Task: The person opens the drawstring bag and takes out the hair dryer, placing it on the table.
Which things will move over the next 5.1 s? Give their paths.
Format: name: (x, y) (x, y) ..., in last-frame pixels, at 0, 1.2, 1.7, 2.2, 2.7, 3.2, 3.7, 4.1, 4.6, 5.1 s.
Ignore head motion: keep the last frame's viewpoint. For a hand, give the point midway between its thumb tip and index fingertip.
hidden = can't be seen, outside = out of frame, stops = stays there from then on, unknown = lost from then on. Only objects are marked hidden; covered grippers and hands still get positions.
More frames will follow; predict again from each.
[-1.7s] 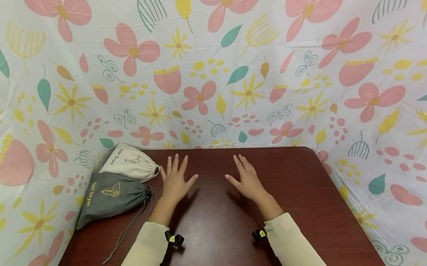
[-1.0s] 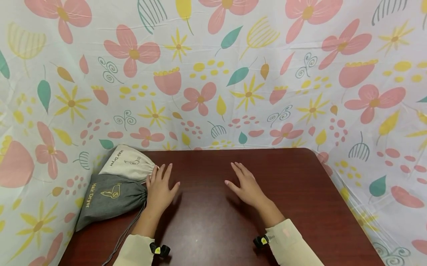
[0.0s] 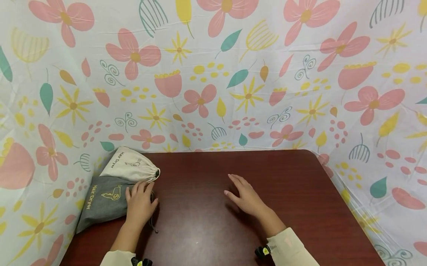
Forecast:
dark gray drawstring bag: (111, 199) (112, 200) (112, 200) (112, 200) (113, 203) (115, 205) (118, 204) (122, 201) (128, 191) (138, 186)
left hand: (163, 191) (154, 198) (154, 199) (154, 200) (156, 200) (158, 198) (154, 194) (150, 192) (148, 190) (158, 192)
right hand: (234, 184) (222, 193) unknown

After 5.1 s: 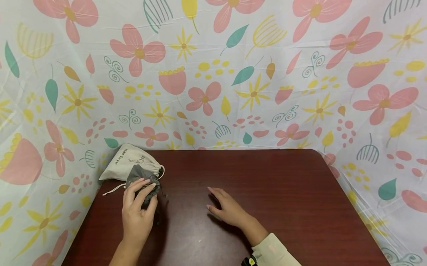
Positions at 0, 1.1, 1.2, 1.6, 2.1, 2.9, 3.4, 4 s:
dark gray drawstring bag: (141, 185) (176, 185) (179, 185) (190, 189) (197, 191) (202, 187) (205, 183) (210, 177)
left hand: (162, 190) (199, 196) (202, 197) (213, 202) (224, 207) (225, 211) (221, 208) (219, 205)
right hand: (214, 197) (207, 191) (208, 190) (215, 182) (220, 180) (227, 185) (228, 183) (232, 181)

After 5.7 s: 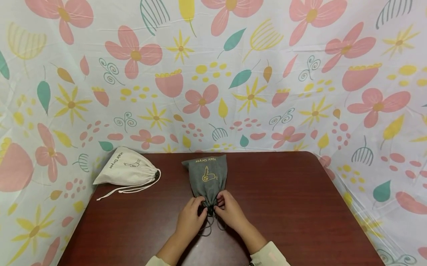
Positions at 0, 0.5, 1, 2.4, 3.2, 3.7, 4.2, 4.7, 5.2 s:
dark gray drawstring bag: (208, 178) (208, 175) (209, 170) stops
left hand: (213, 204) (213, 199) (213, 193) (211, 190) stops
right hand: (223, 203) (222, 199) (221, 194) stops

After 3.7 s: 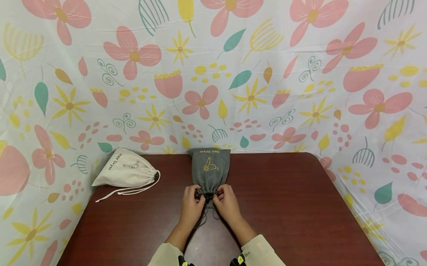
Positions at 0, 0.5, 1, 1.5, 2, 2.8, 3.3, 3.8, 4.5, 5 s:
left hand: (209, 191) (209, 191) (209, 190) (209, 190) (209, 190) (208, 190) (206, 190) (204, 190) (201, 190) (197, 189)
right hand: (223, 193) (221, 193) (221, 192) (221, 192) (222, 192) (224, 193) (226, 193) (228, 193) (231, 192) (235, 192)

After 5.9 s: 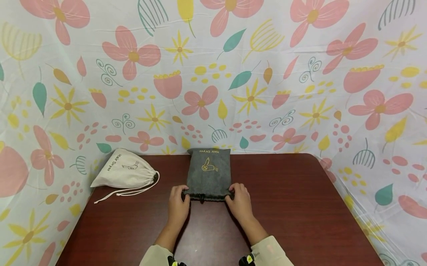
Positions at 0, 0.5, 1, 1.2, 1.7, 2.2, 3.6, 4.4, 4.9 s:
left hand: (195, 191) (192, 191) (193, 192) (193, 191) (194, 191) (199, 196) (204, 191) stops
right hand: (236, 194) (239, 193) (237, 193) (237, 193) (236, 192) (236, 192) (226, 201) (225, 195) (235, 182)

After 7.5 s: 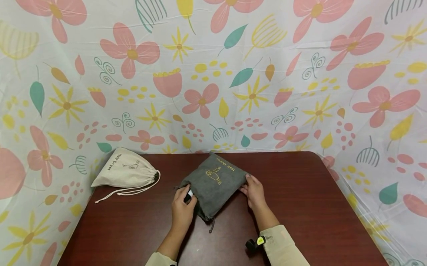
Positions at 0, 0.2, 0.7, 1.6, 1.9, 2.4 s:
dark gray drawstring bag: (214, 184) (215, 184) (218, 184) (224, 184) (226, 183) (228, 184)
right hand: (253, 174) (254, 175) (258, 174) (266, 173) (269, 174) (271, 175)

